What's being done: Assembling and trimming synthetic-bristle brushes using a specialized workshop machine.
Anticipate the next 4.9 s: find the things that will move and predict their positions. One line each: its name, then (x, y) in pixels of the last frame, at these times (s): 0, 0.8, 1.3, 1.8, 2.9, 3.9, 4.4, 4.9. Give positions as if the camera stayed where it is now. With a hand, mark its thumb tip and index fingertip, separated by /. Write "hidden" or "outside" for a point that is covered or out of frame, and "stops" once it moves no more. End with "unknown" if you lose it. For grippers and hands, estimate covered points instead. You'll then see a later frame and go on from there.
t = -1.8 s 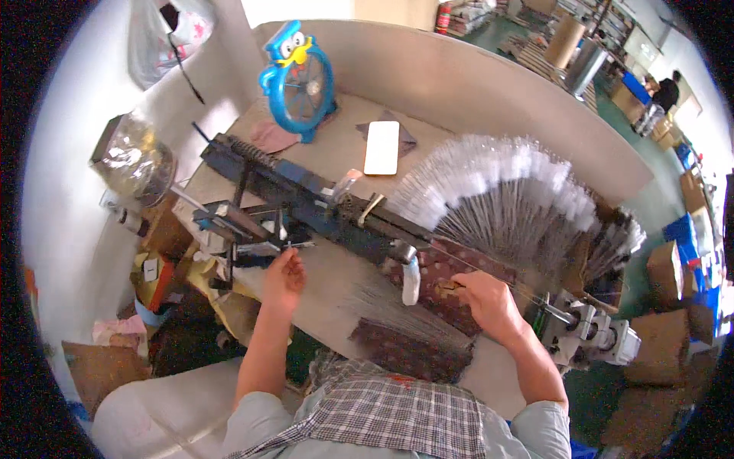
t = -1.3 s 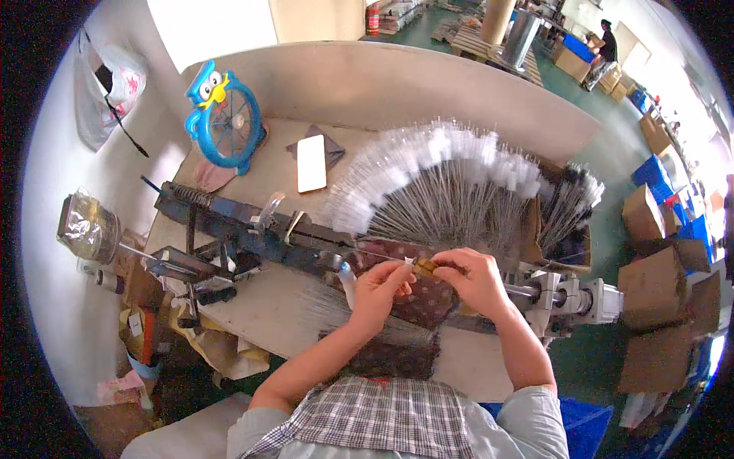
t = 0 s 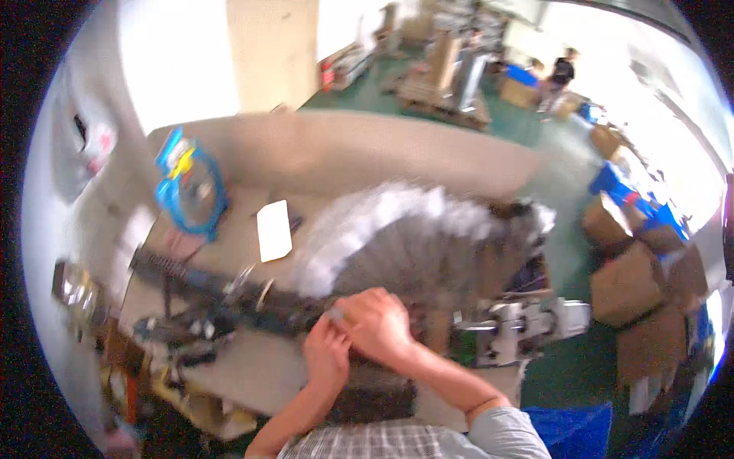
white-wrapped clamp lever: (322, 347) (322, 347) (322, 347) (322, 347) (322, 347) (322, 347) (336, 353) (278, 337)
white-bristle wire brush: (336, 313) (340, 316) (331, 318) (331, 316) (341, 319) (354, 321) stops
thin folded wire: hidden hidden hidden hidden hidden (382, 367) (421, 311) (462, 243)
left hand: (325, 324)/(336, 314) (342, 326)/(342, 315) (335, 324)/(335, 330) (333, 320)/(336, 320) (301, 320)/(335, 314) (170, 375)/(182, 374) (335, 333)/(338, 342) (314, 370)/(320, 379)
right hand: (345, 322)/(345, 308) (358, 327)/(354, 310) (354, 331)/(349, 314) (349, 328)/(344, 312) (369, 330)/(370, 325) (419, 366)/(418, 364) (416, 373)/(409, 364) (498, 328)/(491, 317)

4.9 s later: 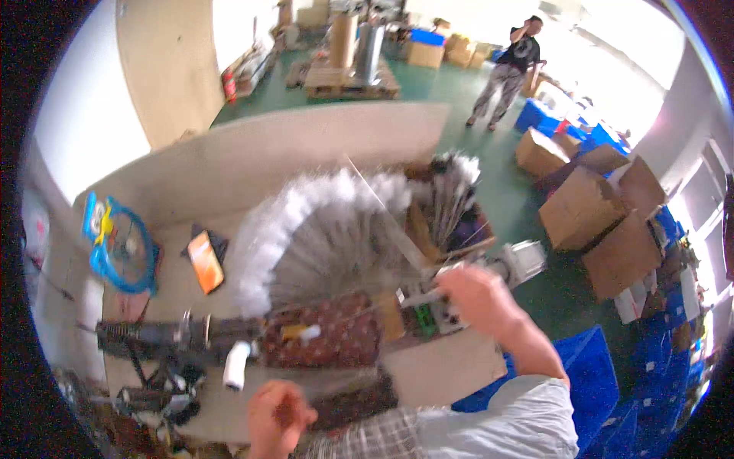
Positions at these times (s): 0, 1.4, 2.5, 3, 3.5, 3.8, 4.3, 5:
white-wrapped clamp lever: (236, 365) (236, 367) (284, 363) stops
small yellow comb tool: (294, 332) hidden hidden hidden (319, 308) (338, 317) (281, 317) hidden
white-bristle wire brush: hidden hidden hidden hidden hidden (322, 319) (279, 325) (277, 329)
thin folded wire: (390, 218) (354, 315) (345, 313) (335, 310) (335, 310) (335, 310) hidden hidden
left hand: (280, 387)/(290, 394) (227, 360)/(246, 358) (204, 382)/(219, 387) (191, 386)/(203, 404) (288, 360)/(290, 358) (322, 327)/(328, 327) (286, 331)/(295, 333) (265, 334)/(281, 329)
right hand: (451, 295)/(441, 285) (272, 332)/(273, 327) (286, 338)/(278, 327) (308, 351)/(309, 340) (334, 313)/(331, 304) (349, 320)/(341, 310) (296, 320)/(293, 313) (288, 334)/(285, 316)

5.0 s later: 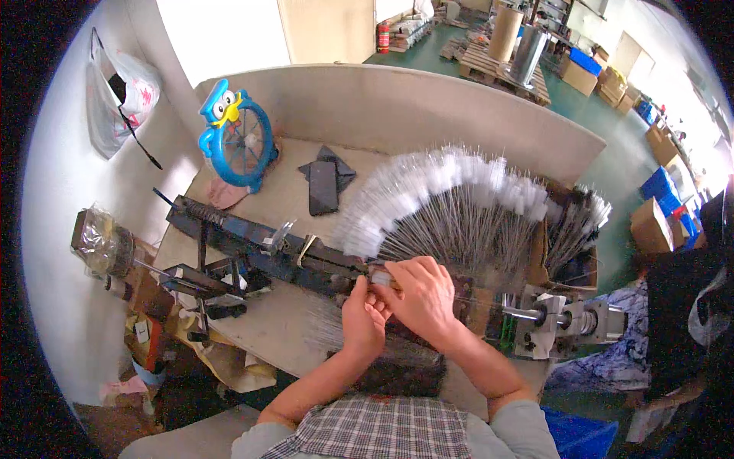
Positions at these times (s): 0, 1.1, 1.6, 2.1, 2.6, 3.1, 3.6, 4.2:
white-wrapped clamp lever: (373, 311) (373, 311) (373, 311) (373, 311) (373, 311) (373, 311) (383, 316) (311, 293)
white-bristle wire brush: (382, 278) (374, 283) (381, 285) (392, 291) (406, 292) stops
thin folded wire: hidden hidden hidden hidden hidden (415, 333) (447, 310) (490, 276)
left hand: (360, 277)/(377, 278) (383, 283)/(386, 280) (379, 279)/(386, 280) (345, 278)/(383, 276) (282, 314)/(289, 305) (192, 319)/(203, 319) (394, 307)/(397, 315) (444, 331)/(446, 325)
right hand: (385, 287)/(391, 269) (404, 294)/(401, 278) (396, 291)/(394, 274) (422, 302)/(425, 296) (422, 351)/(426, 345) (448, 342)/(447, 337) (458, 350)/(452, 340) (545, 308)/(540, 296)

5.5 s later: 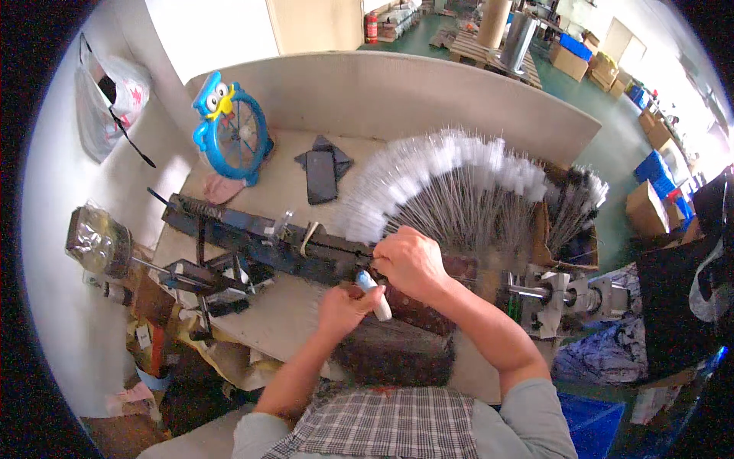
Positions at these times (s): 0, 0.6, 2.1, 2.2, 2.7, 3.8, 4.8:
small yellow comb tool: hidden (386, 270) (423, 270) (398, 246) (403, 266) hidden hidden
left hand: (367, 284)/(364, 298) (382, 296)/(368, 287) (400, 270)/(406, 271) (385, 264)/(391, 268) (374, 259)/(397, 267) (386, 268)/(389, 265) (390, 268)/(394, 262)
right hand: (382, 261)/(385, 259) (398, 283)/(391, 273) (439, 271)/(437, 261) (412, 249)/(412, 244) (404, 261)/(404, 258) (405, 276)/(402, 260) (410, 277)/(410, 260)

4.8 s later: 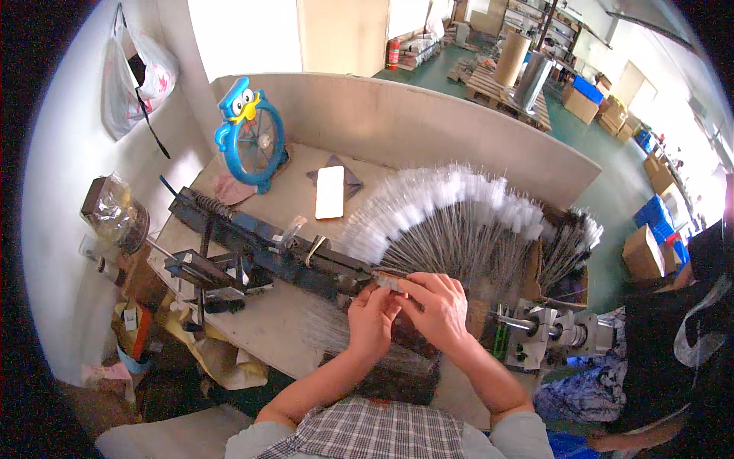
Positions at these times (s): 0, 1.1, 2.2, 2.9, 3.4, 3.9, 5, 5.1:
white-bristle wire brush: (389, 282) (390, 285) (390, 285) (390, 285) (390, 262) hidden hidden hidden
thin folded wire: hidden hidden (405, 342) hidden hidden (540, 265) (405, 302) (460, 310)
left hand: (385, 289)/(389, 284) (355, 304)/(365, 293) (213, 316)/(223, 317) (385, 345)/(397, 358) (474, 301)/(477, 297) (443, 383)/(463, 370) (395, 311)/(396, 303) (357, 314)/(359, 311)
right hand: (403, 299)/(405, 283) (426, 332)/(426, 321) (433, 350)/(436, 348) (430, 357)/(433, 349) (434, 359)/(427, 347) (527, 309)/(522, 298) (417, 305)/(417, 299) (384, 298)/(384, 292)

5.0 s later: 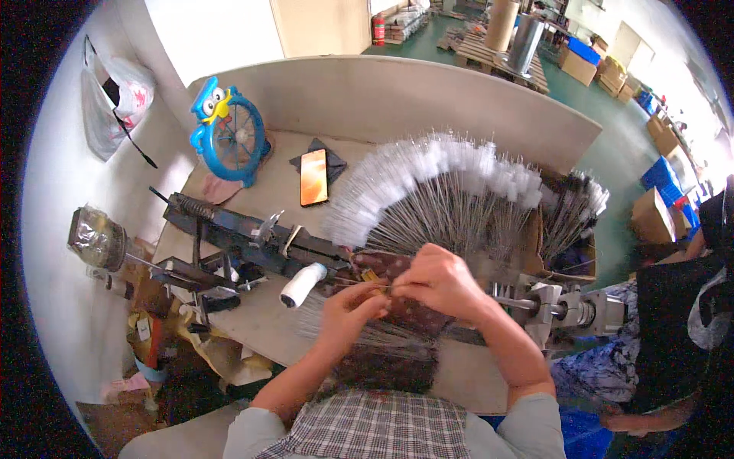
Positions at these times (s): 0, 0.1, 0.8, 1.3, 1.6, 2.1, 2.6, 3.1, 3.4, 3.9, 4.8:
white-wrapped clamp lever: (302, 286) (302, 286) (353, 300) (346, 299) (346, 299) (346, 299) (346, 299) hidden hidden hidden hidden
small yellow comb tool: (372, 278) (372, 278) (372, 278) (377, 296) (372, 306) (411, 273) (425, 291) (371, 261) (382, 275) hidden hidden
tuft of white bristles: hidden hidden hidden hidden (248, 286) (313, 296) (412, 276) (369, 269) stops
thin folded wire: (392, 287) (451, 292) (430, 284) (417, 279) (417, 279) (417, 279) (417, 279) hidden hidden hidden hidden
left hand: (382, 297)/(384, 288) (344, 303)/(348, 298) (364, 288)/(365, 293) (315, 296)/(309, 291) (242, 288)/(251, 293) (312, 306)/(315, 310) (407, 284)/(409, 285) (368, 274)/(372, 281) (359, 271)/(376, 283) (351, 272)/(364, 270) (356, 274)/(363, 277)
right hand: (402, 290)/(402, 284) (366, 285)/(367, 278) (388, 280)/(380, 269) (379, 306)/(383, 297) (379, 310)/(382, 300) (423, 281)/(423, 269) (439, 295)/(438, 283) (380, 271)/(382, 263) (383, 270)/(385, 264) (373, 278)/(373, 265) (381, 283)/(378, 264)

